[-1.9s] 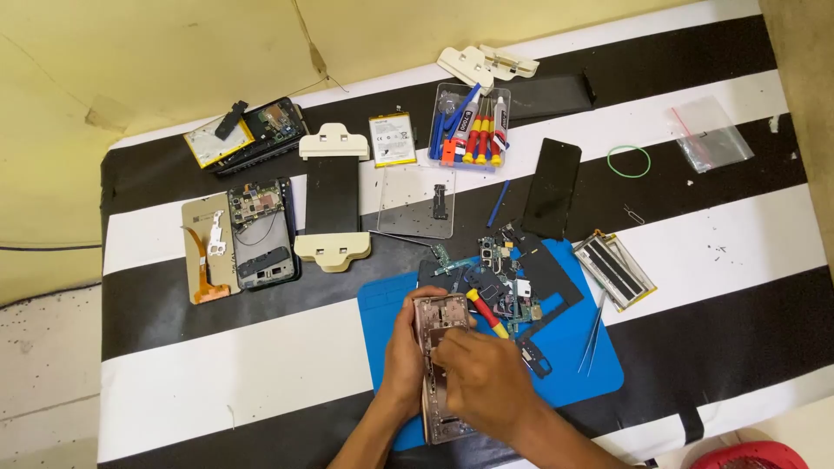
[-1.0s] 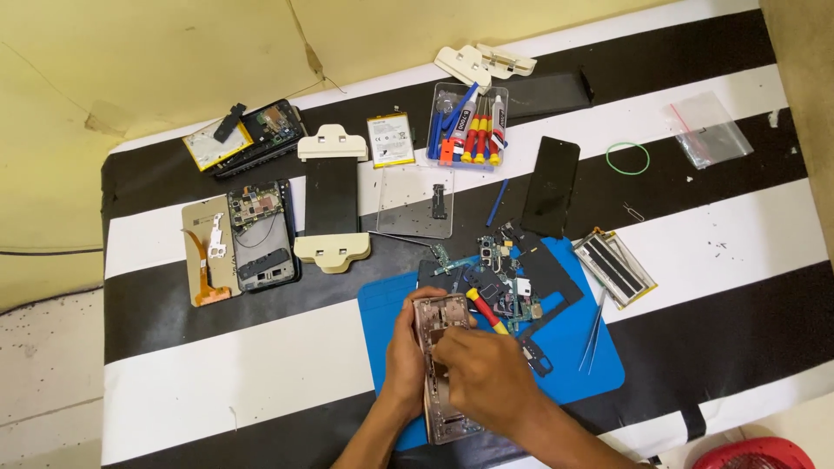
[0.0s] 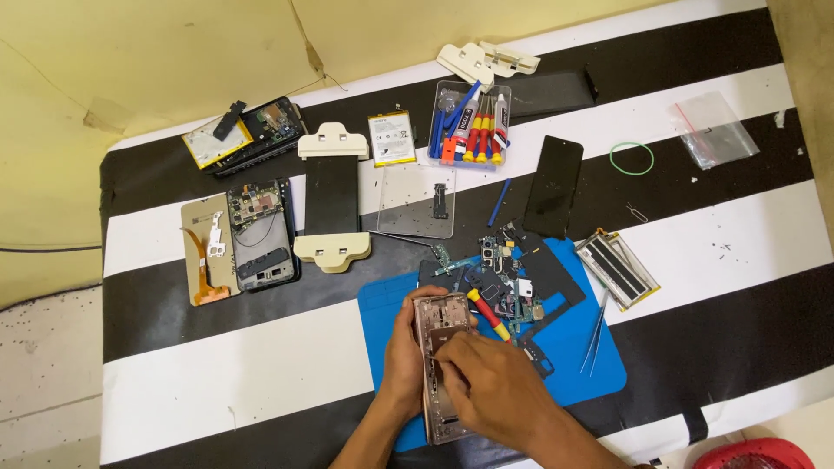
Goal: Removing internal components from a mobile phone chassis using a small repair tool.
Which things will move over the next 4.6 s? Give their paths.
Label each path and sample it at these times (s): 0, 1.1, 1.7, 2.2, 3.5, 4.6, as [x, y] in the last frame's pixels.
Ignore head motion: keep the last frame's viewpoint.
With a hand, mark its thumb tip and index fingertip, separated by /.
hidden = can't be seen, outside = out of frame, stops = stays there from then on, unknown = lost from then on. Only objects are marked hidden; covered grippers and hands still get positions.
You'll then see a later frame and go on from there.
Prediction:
right hand: [443, 365]/[441, 366] [445, 397]/[433, 387] [445, 423]/[430, 398] [456, 447]/[440, 425] [445, 425]/[433, 411] [426, 333]/[418, 327]

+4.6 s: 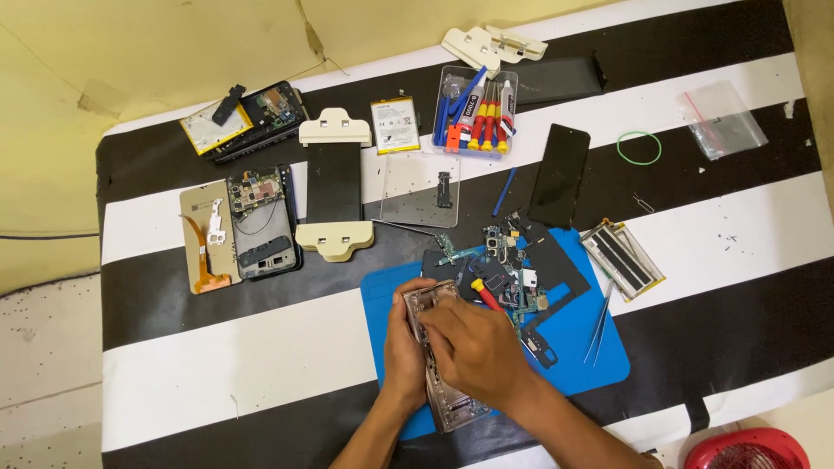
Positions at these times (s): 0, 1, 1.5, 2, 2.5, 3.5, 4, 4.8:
rose-gold phone chassis: [444, 356] [445, 351] [445, 352] [445, 353] [444, 353] [444, 354] [445, 355] [422, 345]
small black-handled repair tool: hidden hidden hidden hidden hidden hidden [458, 435] [496, 401]
left hand: [396, 295]/[433, 287] [392, 291]/[430, 283] [395, 292]/[432, 284] [392, 295]/[430, 286] [392, 295]/[429, 285] [396, 296]/[431, 287] [398, 293]/[432, 287] [360, 339]/[396, 307]
right hand: [430, 322]/[421, 317] outside/[446, 429] [478, 437]/[461, 426] [487, 428]/[474, 422] [459, 433]/[445, 426] [469, 434]/[451, 428] [474, 443]/[461, 439] [481, 400]/[478, 386]

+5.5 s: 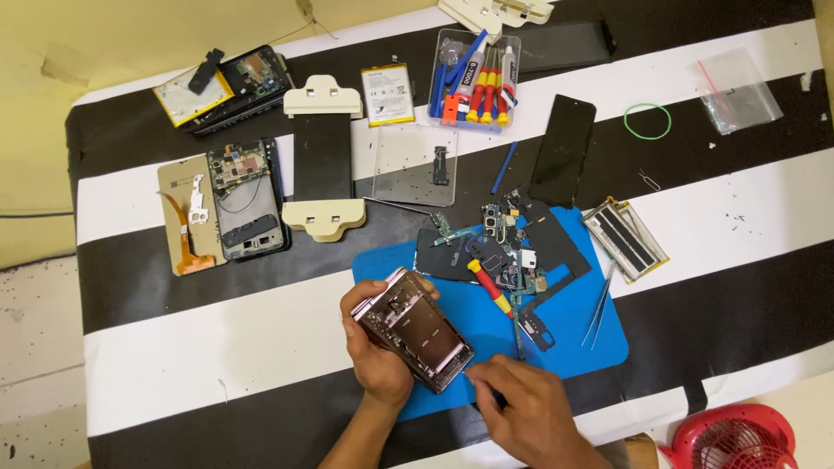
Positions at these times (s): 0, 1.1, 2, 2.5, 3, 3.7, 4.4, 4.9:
small black-handled repair tool: [490, 390] [480, 405] [476, 409] stops
left hand: [348, 323]/[384, 289] [348, 312]/[382, 281] [349, 307]/[384, 280] [350, 305]/[386, 278] [349, 305]/[384, 278] [351, 305]/[385, 278] [348, 296]/[385, 272] [348, 296]/[384, 271]
right hand: [474, 382]/[468, 372] [460, 395]/[455, 388] [456, 397]/[450, 396] stops

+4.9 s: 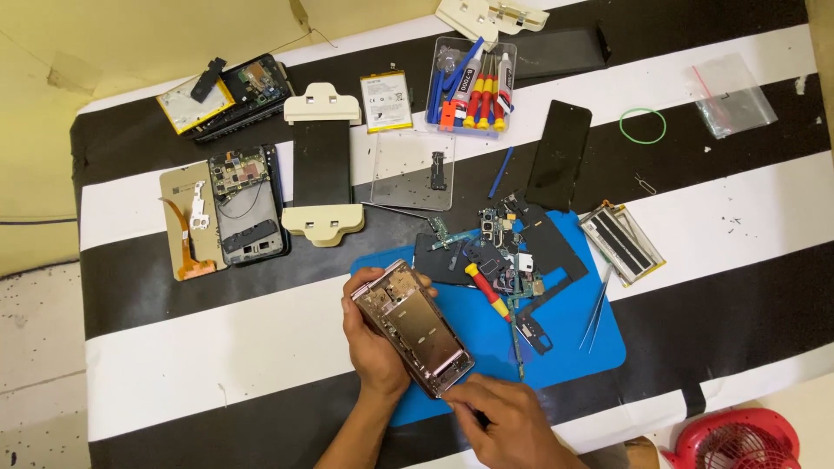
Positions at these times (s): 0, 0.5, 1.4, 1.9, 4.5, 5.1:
small black-handled repair tool: [472, 412] [495, 389] [502, 365] [485, 325] hidden hidden
left hand: [345, 299]/[382, 274] [346, 302]/[383, 277] [350, 284]/[389, 266] [371, 281]/[409, 260] [404, 281]/[411, 262] [403, 282]/[415, 262]
right hand: [453, 403]/[444, 395] [478, 383]/[470, 374] [493, 364]/[484, 356] [473, 327]/[468, 315] unknown

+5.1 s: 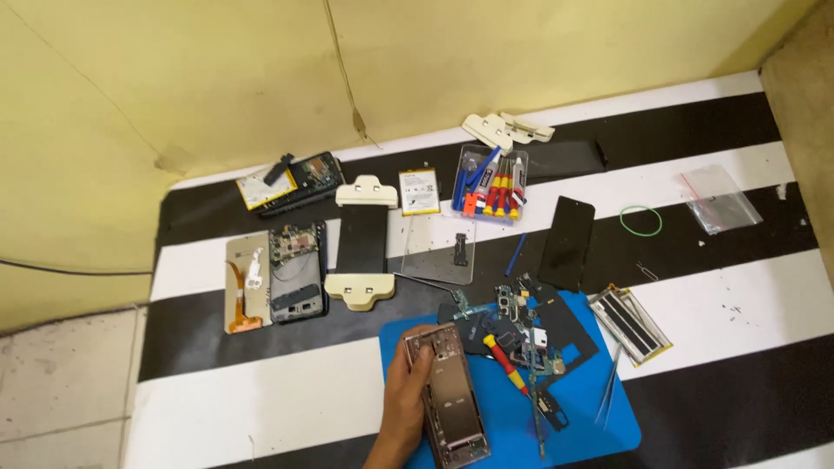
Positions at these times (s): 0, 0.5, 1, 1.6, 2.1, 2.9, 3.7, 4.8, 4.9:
small black-handled repair tool: hidden [540, 429] [516, 375] [494, 356] [485, 348] [494, 400] [511, 446] outside outside
left hand: [427, 346]/[438, 330] [437, 358]/[435, 326] [441, 369]/[439, 324] [443, 364]/[442, 323] [450, 351]/[438, 322] stops

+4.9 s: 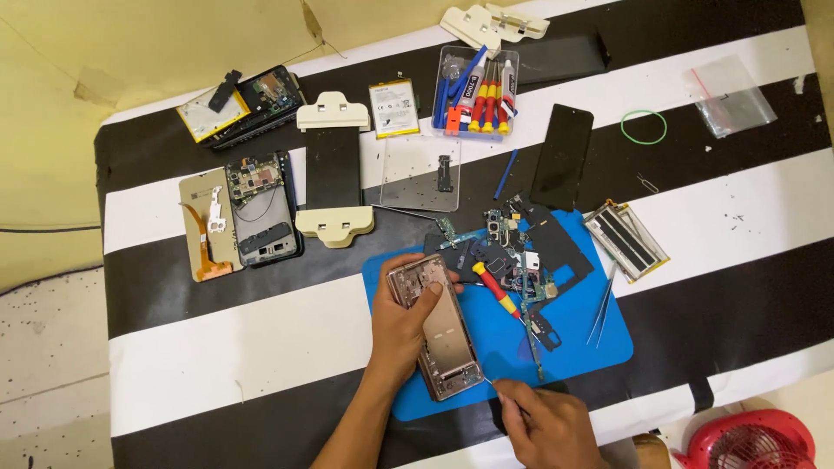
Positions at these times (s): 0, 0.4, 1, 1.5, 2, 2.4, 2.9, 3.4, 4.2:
small black-handled repair tool: [511, 399] [506, 383] [494, 350] [470, 284] [483, 319] [502, 381] [493, 359] [492, 345] [472, 282]
right hand: [505, 402]/[497, 386] [499, 383]/[491, 367] [483, 344]/[475, 330] [457, 278]/[451, 270] [476, 312]/[466, 304] [495, 383]/[486, 366] [484, 355]/[475, 338] [480, 339]/[469, 328] [457, 276]/[448, 270]

